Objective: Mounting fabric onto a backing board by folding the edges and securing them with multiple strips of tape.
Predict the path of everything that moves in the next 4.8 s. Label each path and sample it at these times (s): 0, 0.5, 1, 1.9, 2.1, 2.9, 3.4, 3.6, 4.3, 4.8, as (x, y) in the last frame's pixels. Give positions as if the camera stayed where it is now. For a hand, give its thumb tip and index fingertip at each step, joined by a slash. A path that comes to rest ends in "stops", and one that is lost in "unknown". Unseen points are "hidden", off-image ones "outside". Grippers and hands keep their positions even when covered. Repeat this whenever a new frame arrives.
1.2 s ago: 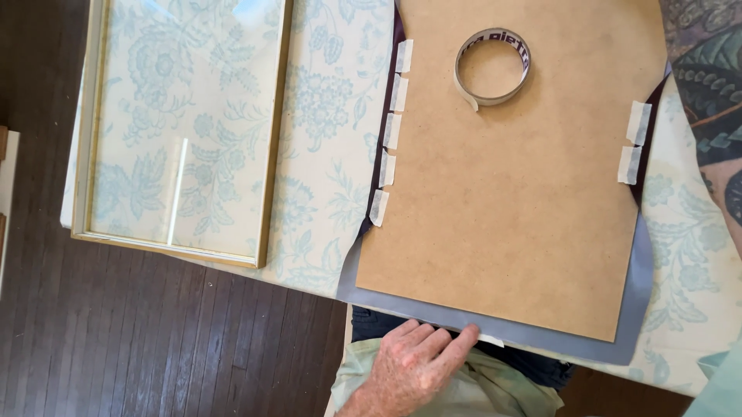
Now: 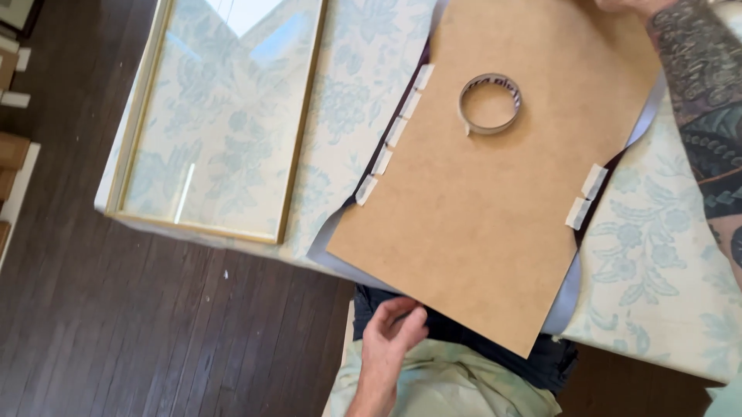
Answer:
brown backing board with taped fabric: (501, 151) (501, 161) (464, 169) (547, 214) (547, 209) (557, 178) stops
left hand: (420, 312)/(416, 305) (426, 315)/(420, 312) (323, 300)/(314, 294) (372, 134)/(360, 133) (371, 120)/(371, 115) (359, 183)/(348, 143) (355, 239)/(359, 204) (357, 238)/(358, 201) (366, 244)/(369, 217) (384, 279)/(388, 223)

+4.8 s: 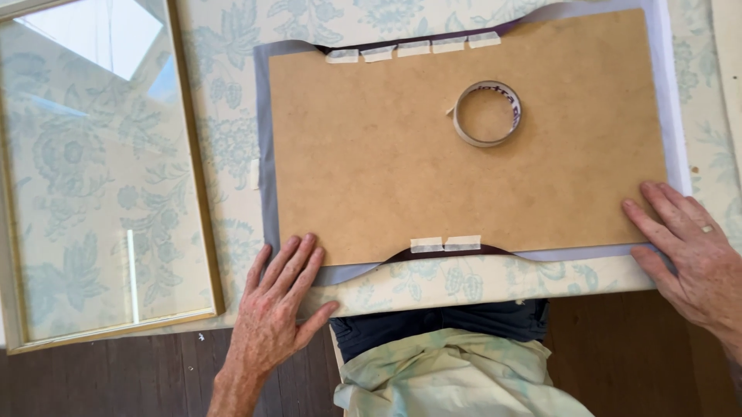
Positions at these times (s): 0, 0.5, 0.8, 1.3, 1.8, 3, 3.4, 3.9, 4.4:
thin, nearly used-up masking tape roll: (487, 114) (487, 114) (487, 114) (487, 114) (487, 114) (456, 182) (464, 208) (455, 197) (474, 203)
left hand: (339, 304)/(322, 249) (293, 105)/(288, 55) (341, 82)/(338, 36) (346, 86)/(356, 48) (370, 93)/(364, 52) (468, 219)/(489, 189) (465, 253)/(486, 234) (490, 238)/(511, 201) (492, 251)/(503, 246)
right hand: (637, 250)/(632, 205) (475, 117)/(464, 63) (379, 85)/(361, 38) (393, 83)/(375, 52) (462, 30)/outside (508, 200)/(512, 129) (510, 215)/(509, 188) (537, 254)/(548, 248) (539, 304)/(550, 310)

